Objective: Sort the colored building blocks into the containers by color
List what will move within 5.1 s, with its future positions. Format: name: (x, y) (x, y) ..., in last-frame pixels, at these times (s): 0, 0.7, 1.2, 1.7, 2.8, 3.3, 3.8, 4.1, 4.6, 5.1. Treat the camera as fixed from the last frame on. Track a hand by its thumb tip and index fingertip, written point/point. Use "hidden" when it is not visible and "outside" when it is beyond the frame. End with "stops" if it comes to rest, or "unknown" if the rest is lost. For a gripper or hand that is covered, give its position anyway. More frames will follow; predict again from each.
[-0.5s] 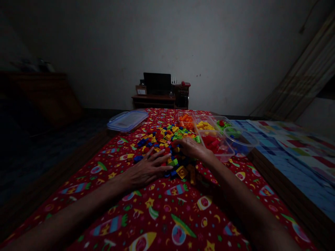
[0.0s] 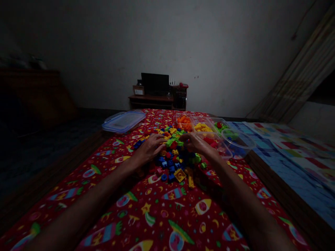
handful of blue blocks: hidden hidden hidden hidden (173, 146) (173, 151) (214, 120) (240, 124) hidden hidden
left hand: (166, 145)/(169, 143) (168, 162)/(168, 158) (162, 166)/(167, 164) unknown
right hand: (186, 145)/(179, 144) (184, 147)/(180, 147) (181, 159)/(178, 157) (185, 153)/(181, 149) (175, 145)/(174, 147) (166, 140)/(168, 144) (206, 119)/(208, 118) (234, 124)/(235, 122) (217, 122)/(215, 120) (181, 158)/(176, 157)

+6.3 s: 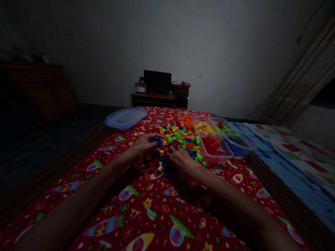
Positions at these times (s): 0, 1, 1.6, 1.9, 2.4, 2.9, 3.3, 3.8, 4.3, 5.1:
handful of blue blocks: hidden (173, 147) (172, 148) (173, 147) (173, 146) (181, 138) (219, 121) hidden hidden hidden
left hand: (163, 144)/(165, 140) (167, 147)/(173, 138) (167, 143)/(172, 130) (166, 141)/(170, 127) (166, 145)/(175, 137) (165, 146)/(176, 140) (166, 148)/(176, 147) (171, 152)/(178, 151) (157, 181)/(167, 168) (153, 134)/(153, 134)
right hand: (172, 164)/(166, 157) (170, 142)/(174, 143) (171, 136)/(169, 141) (170, 138)/(169, 140) (173, 148)/(168, 144) (179, 142)/(175, 139) (215, 123)/(212, 121) (238, 121)/(237, 123) (198, 127)/(198, 131) (174, 142)/(173, 133)

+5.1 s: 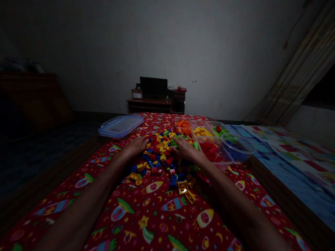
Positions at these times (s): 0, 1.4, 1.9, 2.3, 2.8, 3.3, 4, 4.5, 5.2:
handful of green blocks: hidden hidden hidden hidden hidden (176, 148) (175, 146) (175, 151) (222, 124)
left hand: (150, 142)/(151, 142) (168, 153)/(171, 150) (170, 153)/(172, 150) (167, 155)/(171, 152) (166, 150)/(169, 145) (168, 150)/(170, 145) (171, 141)/(172, 137) (170, 140)/(167, 128) (149, 135)/(146, 127)
right hand: (172, 150)/(171, 141) (191, 147)/(188, 148) (180, 151)/(180, 150) (178, 152)/(178, 149) (175, 158)/(173, 155) (178, 154)/(175, 152) (173, 138)/(170, 144) (165, 140)/(165, 143) (219, 126)/(219, 126)

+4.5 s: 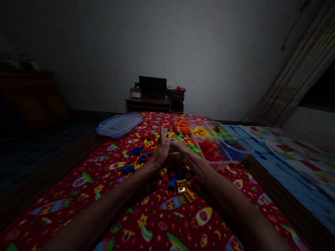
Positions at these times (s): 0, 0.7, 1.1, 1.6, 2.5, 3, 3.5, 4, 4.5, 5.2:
handful of green blocks: (174, 150) (221, 123) hidden hidden hidden hidden hidden hidden hidden hidden
left hand: (169, 138)/(166, 126) (148, 134)/(144, 126) (149, 134)/(147, 128) (152, 137)/(153, 133) (191, 180)/(197, 173) (184, 173)/(185, 168) (166, 151)/(167, 150) (157, 145)/(160, 144) (159, 146)/(162, 145) (151, 144)/(153, 142)
right hand: (164, 139)/(164, 142) (217, 126)/(218, 126) (216, 123)/(221, 125) (215, 125)/(218, 124) unknown

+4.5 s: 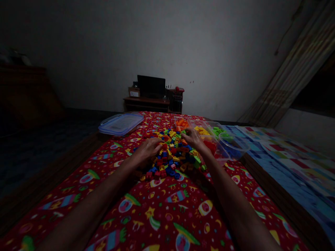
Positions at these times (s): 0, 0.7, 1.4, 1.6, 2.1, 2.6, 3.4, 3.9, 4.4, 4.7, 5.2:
few green blocks: hidden hidden hidden (210, 133) (222, 123) hidden hidden hidden hidden hidden hidden
left hand: (162, 145)/(164, 143) (154, 142)/(156, 140) (155, 144)/(157, 142) (155, 145)/(157, 143) (155, 145)/(157, 145) (154, 144)/(156, 143) (160, 147)/(162, 145) (161, 148)/(164, 145) (160, 146)/(162, 144) (160, 156)/(161, 153) (157, 152)/(161, 151)
right hand: (183, 133)/(182, 136) (173, 139)/(172, 139) unknown

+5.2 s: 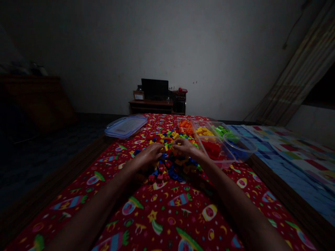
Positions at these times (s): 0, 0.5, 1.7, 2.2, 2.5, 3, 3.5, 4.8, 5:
left hand: (160, 154)/(164, 153) (164, 159)/(163, 155) (163, 151)/(166, 146) (168, 142)/(170, 133) (166, 137)/(169, 132) (151, 127)/(153, 120) (149, 132)/(150, 125) (156, 147)/(157, 146) (156, 147)/(158, 143)
right hand: (173, 146)/(173, 147) (172, 137)/(175, 141) (169, 143)/(171, 150) (169, 143)/(167, 143) unknown

